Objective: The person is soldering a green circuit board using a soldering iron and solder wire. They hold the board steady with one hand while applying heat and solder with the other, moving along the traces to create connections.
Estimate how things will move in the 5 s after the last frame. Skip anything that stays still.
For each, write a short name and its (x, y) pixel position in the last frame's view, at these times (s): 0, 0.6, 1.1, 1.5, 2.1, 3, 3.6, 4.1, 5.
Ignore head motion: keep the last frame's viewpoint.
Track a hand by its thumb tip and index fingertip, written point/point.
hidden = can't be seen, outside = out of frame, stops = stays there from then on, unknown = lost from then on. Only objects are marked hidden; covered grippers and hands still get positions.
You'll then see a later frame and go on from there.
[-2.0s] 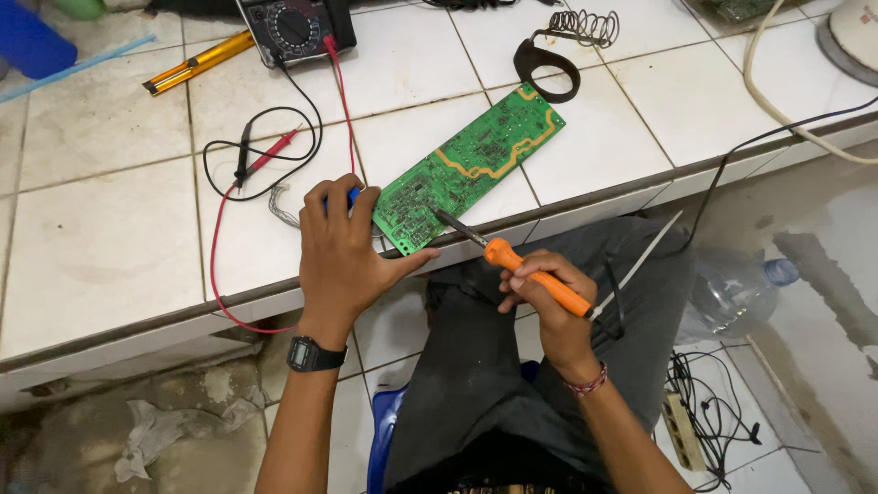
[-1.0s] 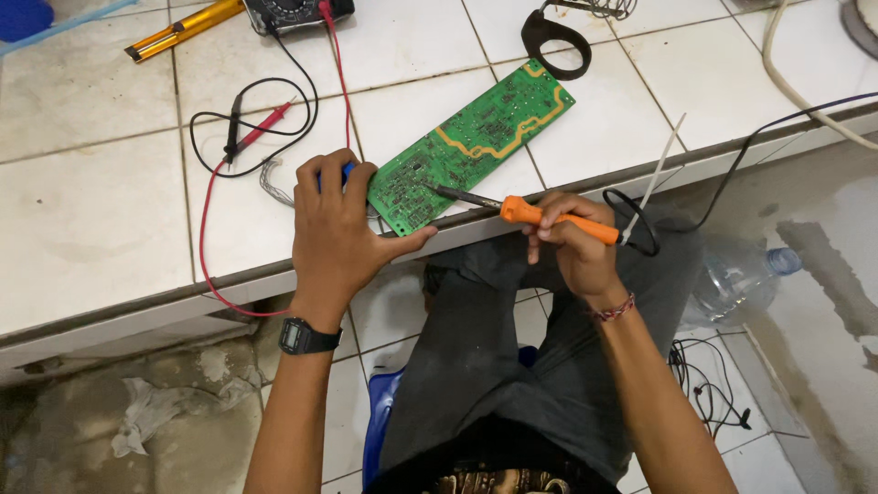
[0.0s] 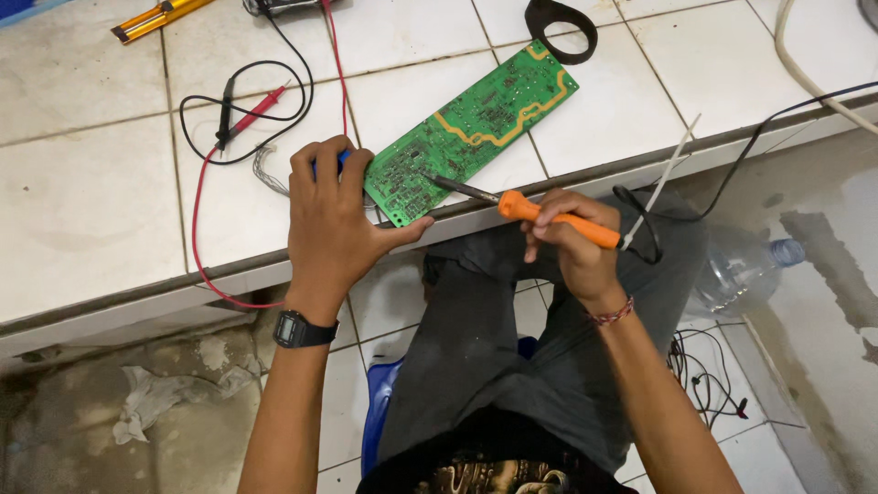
orange soldering iron: (530, 210) (523, 219) (517, 231) (516, 239) (513, 239) (514, 251) (509, 246) (549, 233) (517, 244)
right hand: (539, 228)/(541, 226) (524, 244)/(532, 243) (516, 257)/(522, 258) (514, 260)/(515, 266) (511, 259)/(511, 265) (512, 268)/(503, 277) (510, 258)/(501, 271) (546, 259)/(552, 261) (509, 258)/(508, 265)

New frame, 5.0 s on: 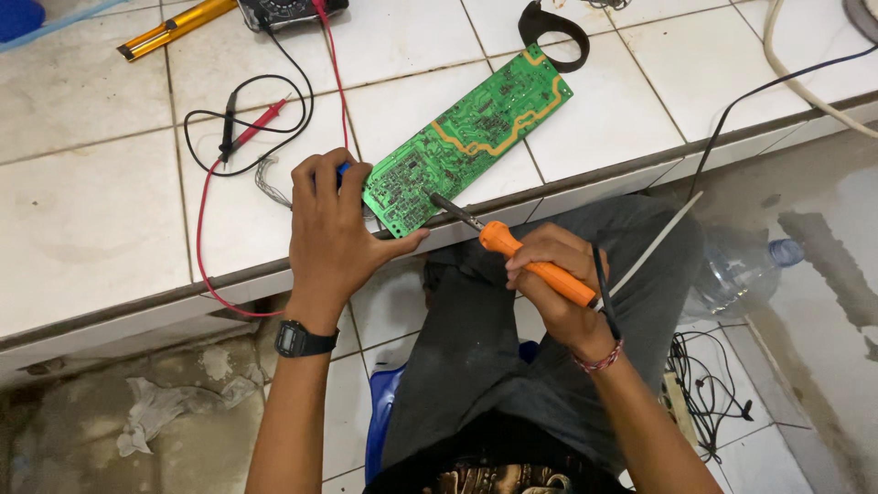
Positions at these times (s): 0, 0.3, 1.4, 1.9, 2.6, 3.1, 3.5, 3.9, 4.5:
green circuit board: (466, 140) (465, 140) (465, 141) (459, 143) (432, 141) (460, 135) (475, 158) (463, 146) (463, 153)
orange soldering iron: (514, 248) (514, 246) (523, 244) (586, 227) (547, 241) (508, 229) (516, 254) (527, 286) (501, 295)
blue spool of solder wire: (340, 172) (340, 172) (340, 172) (334, 173) (260, 167) (286, 144) stops
left hand: (422, 230)/(369, 175) (421, 230)/(367, 174) (422, 232)/(368, 174) (418, 230)/(363, 169) (305, 160)/(277, 132) (410, 229)/(340, 168) (404, 245)/(354, 162) (379, 235)/(353, 153) (376, 234)/(355, 158)
right hand: (507, 263)/(505, 270) (505, 263)/(507, 270) (518, 261)/(522, 266) (617, 236)/(595, 235) (560, 246)/(557, 236) (511, 236)/(516, 230) (525, 271)/(521, 257) (537, 304)/(529, 290) (520, 321)/(509, 292)

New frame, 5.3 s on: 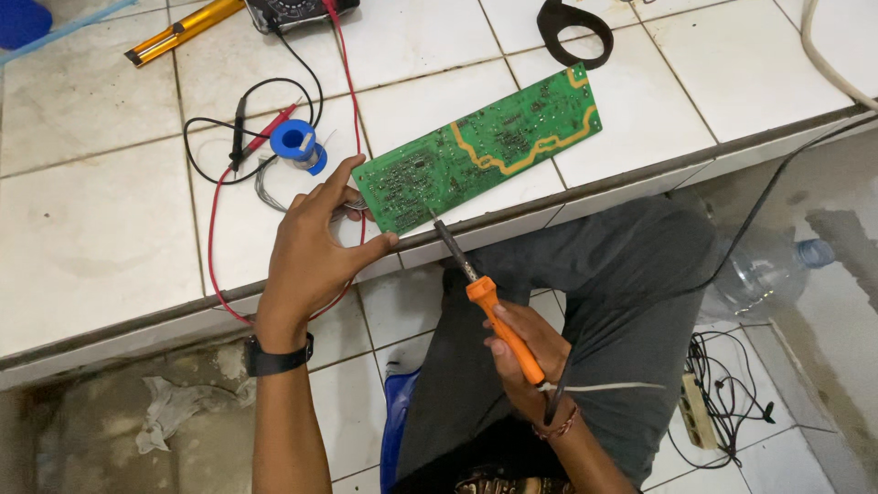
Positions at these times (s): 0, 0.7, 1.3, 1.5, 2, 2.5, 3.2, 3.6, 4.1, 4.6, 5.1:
orange soldering iron: (491, 307) (505, 295) (502, 285) (504, 288) (504, 282) (519, 280) (545, 197) (539, 185) (539, 181) stops
left hand: (394, 242)/(366, 161) (414, 247)/(378, 166) (413, 239)/(369, 156) (412, 238)/(368, 156) (412, 237)/(368, 157) (411, 236)/(372, 156) (399, 245)/(365, 141) (398, 245)/(366, 144) (397, 243)/(370, 152) stops
right hand: (500, 351)/(500, 311) (517, 325)/(506, 296) (511, 315)/(502, 290) (517, 316)/(503, 293) (518, 311)/(506, 287) (536, 309)/(520, 283) (550, 192)/(561, 193) (542, 176)/(558, 181) (542, 174)/(556, 173) stops

